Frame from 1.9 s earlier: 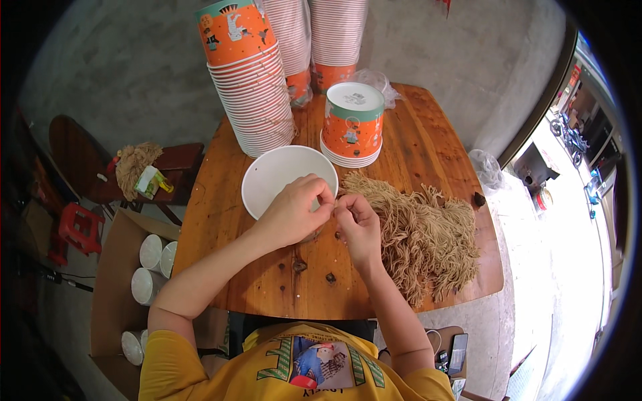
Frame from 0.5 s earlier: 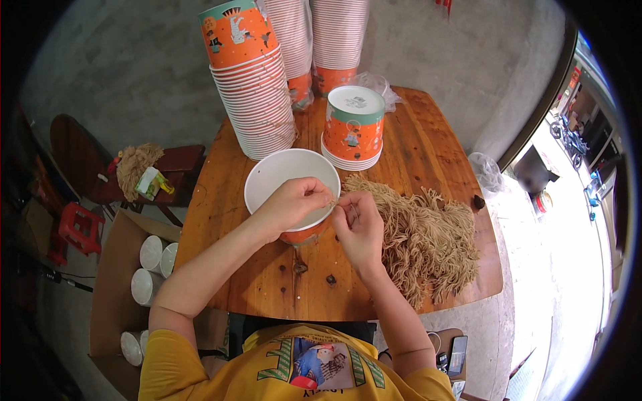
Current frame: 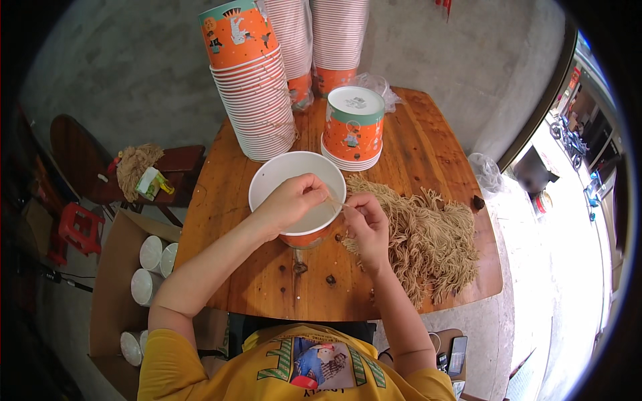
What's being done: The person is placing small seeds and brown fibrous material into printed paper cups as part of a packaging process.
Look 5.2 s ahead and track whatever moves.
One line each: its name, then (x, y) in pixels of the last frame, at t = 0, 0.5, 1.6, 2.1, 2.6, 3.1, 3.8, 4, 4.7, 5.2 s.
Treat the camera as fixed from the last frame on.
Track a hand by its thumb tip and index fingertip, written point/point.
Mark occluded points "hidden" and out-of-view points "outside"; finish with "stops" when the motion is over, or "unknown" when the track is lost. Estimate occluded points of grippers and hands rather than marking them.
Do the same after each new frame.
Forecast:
strand of brown twine: (338, 204) (336, 204) (357, 199) (380, 179) (326, 248) (324, 263) (324, 268) (335, 271) (336, 271) (332, 277)
left hand: (325, 193)/(326, 198) (328, 186)/(329, 189) (348, 212)/(353, 200) (315, 188)/(317, 201) (308, 260)/(293, 253) (315, 270)/(305, 264) (304, 241)/(311, 239) (326, 256)/(332, 270) (327, 273)/(324, 277) (327, 276)/(324, 296)
right hand: (346, 209)/(347, 209) (349, 219)/(344, 216) (370, 194)/(364, 186) (414, 175)/(409, 170) (358, 242)/(352, 224) (323, 273)/(326, 263) (341, 274)/(341, 269) (342, 278)/(342, 272) (334, 280)/(333, 269) (340, 281)/(339, 275)

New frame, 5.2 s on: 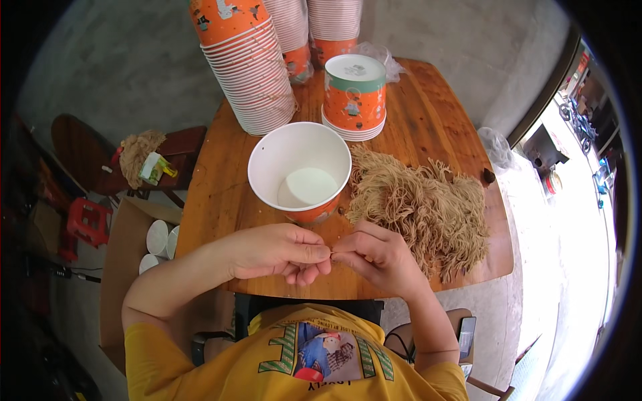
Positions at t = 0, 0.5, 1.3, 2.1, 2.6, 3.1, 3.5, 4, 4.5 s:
orange printed paper cup with white interior: (300, 171) (300, 171) (288, 172) (288, 174) (287, 178) stops
strand of brown twine: (333, 253) (342, 243) (324, 196) (328, 191) (335, 192) (322, 169) (341, 181) (338, 168) (346, 190)
left hand: (327, 251)/(325, 273) (325, 243)/(320, 245) (306, 192)/(318, 168) (316, 183)/(327, 174) (314, 184)/(312, 185) (322, 166)/(323, 163) (334, 180)/(336, 180) (340, 186)/(346, 189) (341, 185)/(346, 192)
right hand: (341, 257)/(340, 251) (342, 236)/(344, 237) (329, 186)/(340, 185) (328, 191)/(337, 190) (339, 199)/(341, 192) (330, 177)/(330, 176) (345, 180)/(349, 173) (336, 164)/(330, 161) (357, 194)/(358, 189)

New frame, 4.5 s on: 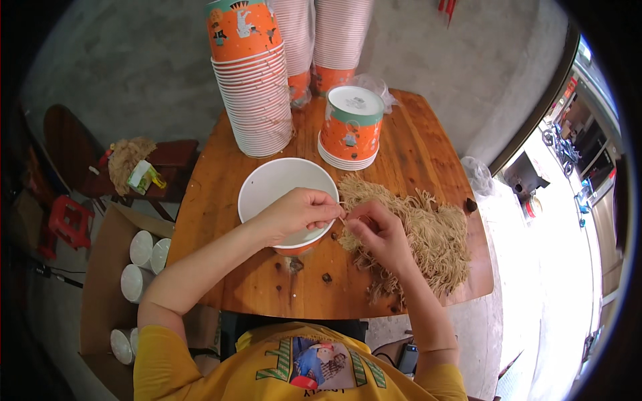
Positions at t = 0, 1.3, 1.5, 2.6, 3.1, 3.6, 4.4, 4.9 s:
orange printed paper cup with white interior: (289, 205) (296, 203) (298, 203) (298, 202) (298, 202) (304, 201) (299, 199) (299, 199)
left hand: (338, 213)/(342, 219) (333, 220)/(339, 204) (335, 220)/(343, 203) (334, 217)/(333, 207) (336, 214)/(333, 202) (338, 215)/(329, 201) (334, 221)/(331, 207) (330, 220)/(325, 218)

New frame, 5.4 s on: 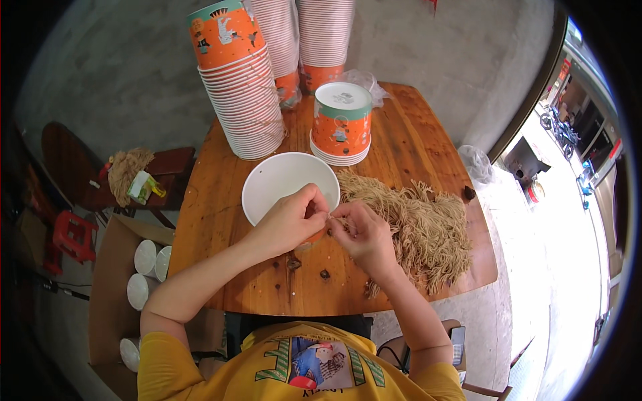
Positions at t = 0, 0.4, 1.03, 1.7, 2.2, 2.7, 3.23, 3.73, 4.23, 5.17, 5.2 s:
orange printed paper cup with white interior: (291, 197) (291, 197) (292, 197) (292, 196) (291, 196) (293, 200) (297, 197) (285, 198) (283, 196) (256, 203) (256, 202)
strand of brown twine: (332, 218) (335, 219) (333, 216) (331, 220) (335, 219) (303, 219) (302, 206) (306, 203) (299, 201) (296, 171) (298, 176)
left hand: (324, 214)/(320, 211) (326, 218)/(320, 213) (322, 213)/(316, 208) (320, 211)/(315, 207) (312, 236)/(303, 225) (291, 235)/(286, 225) (298, 219)/(298, 224) (287, 239)/(284, 227) (294, 241)/(290, 233) (221, 191)/(223, 187) (221, 191)/(222, 187)
right hand: (332, 224)/(339, 215) (337, 223)/(341, 215) (338, 221)/(345, 218) (338, 226)/(343, 221) (352, 233)/(356, 228) (310, 209)/(312, 205) (307, 196)/(314, 195) (317, 182)/(327, 180) (300, 180)/(310, 178) (382, 162)/(370, 153) (380, 166)/(368, 156)

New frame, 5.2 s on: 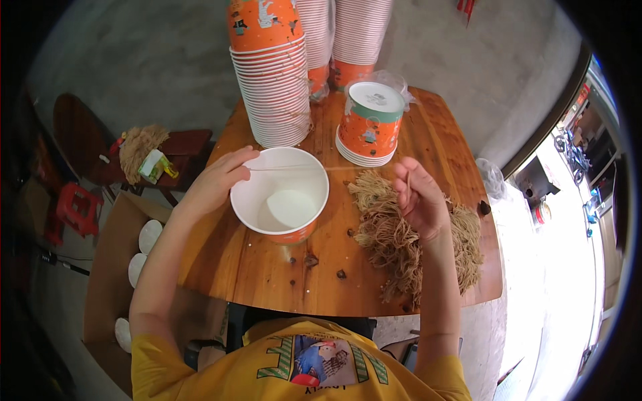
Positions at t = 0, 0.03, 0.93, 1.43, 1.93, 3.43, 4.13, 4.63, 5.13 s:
orange printed paper cup with white interior: (280, 195) (280, 195) (280, 193) (286, 195) (292, 194) (288, 196) (294, 194) (301, 198) (302, 200)
strand of brown twine: (326, 168) (328, 173) (310, 199) (344, 186) (304, 185) (310, 186) (344, 193) (332, 195) (305, 183)
left hand: (243, 180)/(246, 176) (243, 179)/(246, 175) (359, 222)/(356, 222) (324, 187)/(337, 175) (321, 197)/(328, 185) (312, 224)/(316, 210) (319, 199)/(315, 199) (340, 200)/(339, 202) (346, 209)/(347, 210)
right hand: (414, 171)/(403, 159) (411, 174)/(401, 163) (362, 197)/(356, 190) (354, 189)/(349, 181) (337, 202)/(336, 196) (323, 220)/(332, 221) (352, 224)/(360, 221) (357, 219)/(361, 212) (342, 205)/(344, 201)

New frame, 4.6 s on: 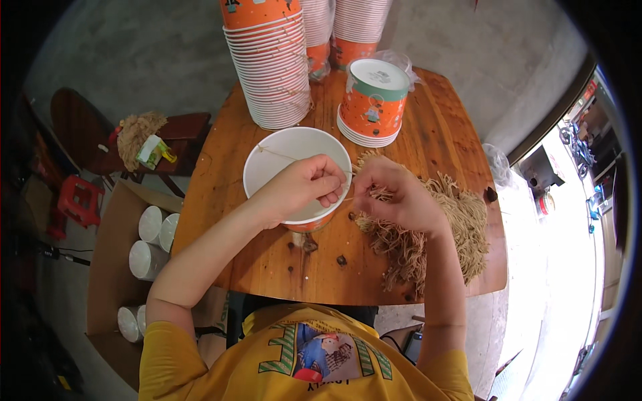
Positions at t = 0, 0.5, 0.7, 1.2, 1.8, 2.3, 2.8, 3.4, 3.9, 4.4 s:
strand of brown twine: (331, 176) (302, 163) (291, 167) (291, 167) (292, 165) (295, 169) stops
left hand: (340, 181)/(340, 183) (347, 191)/(348, 192) (343, 192)/(343, 192) (350, 193)/(348, 197) (349, 190)/(353, 193) (345, 193)/(350, 184) (345, 198)/(344, 187) (342, 199)/(343, 192) (343, 196)/(339, 191) (348, 204)/(344, 192)
right hand: (358, 203)/(362, 194) (342, 187)/(344, 183) (345, 187)/(348, 183) (343, 183)/(349, 179) (356, 209)/(363, 201) (351, 210)/(354, 202) (355, 204)/(360, 197) (355, 201)/(362, 197) (357, 203)/(364, 200) (359, 204)/(365, 201)

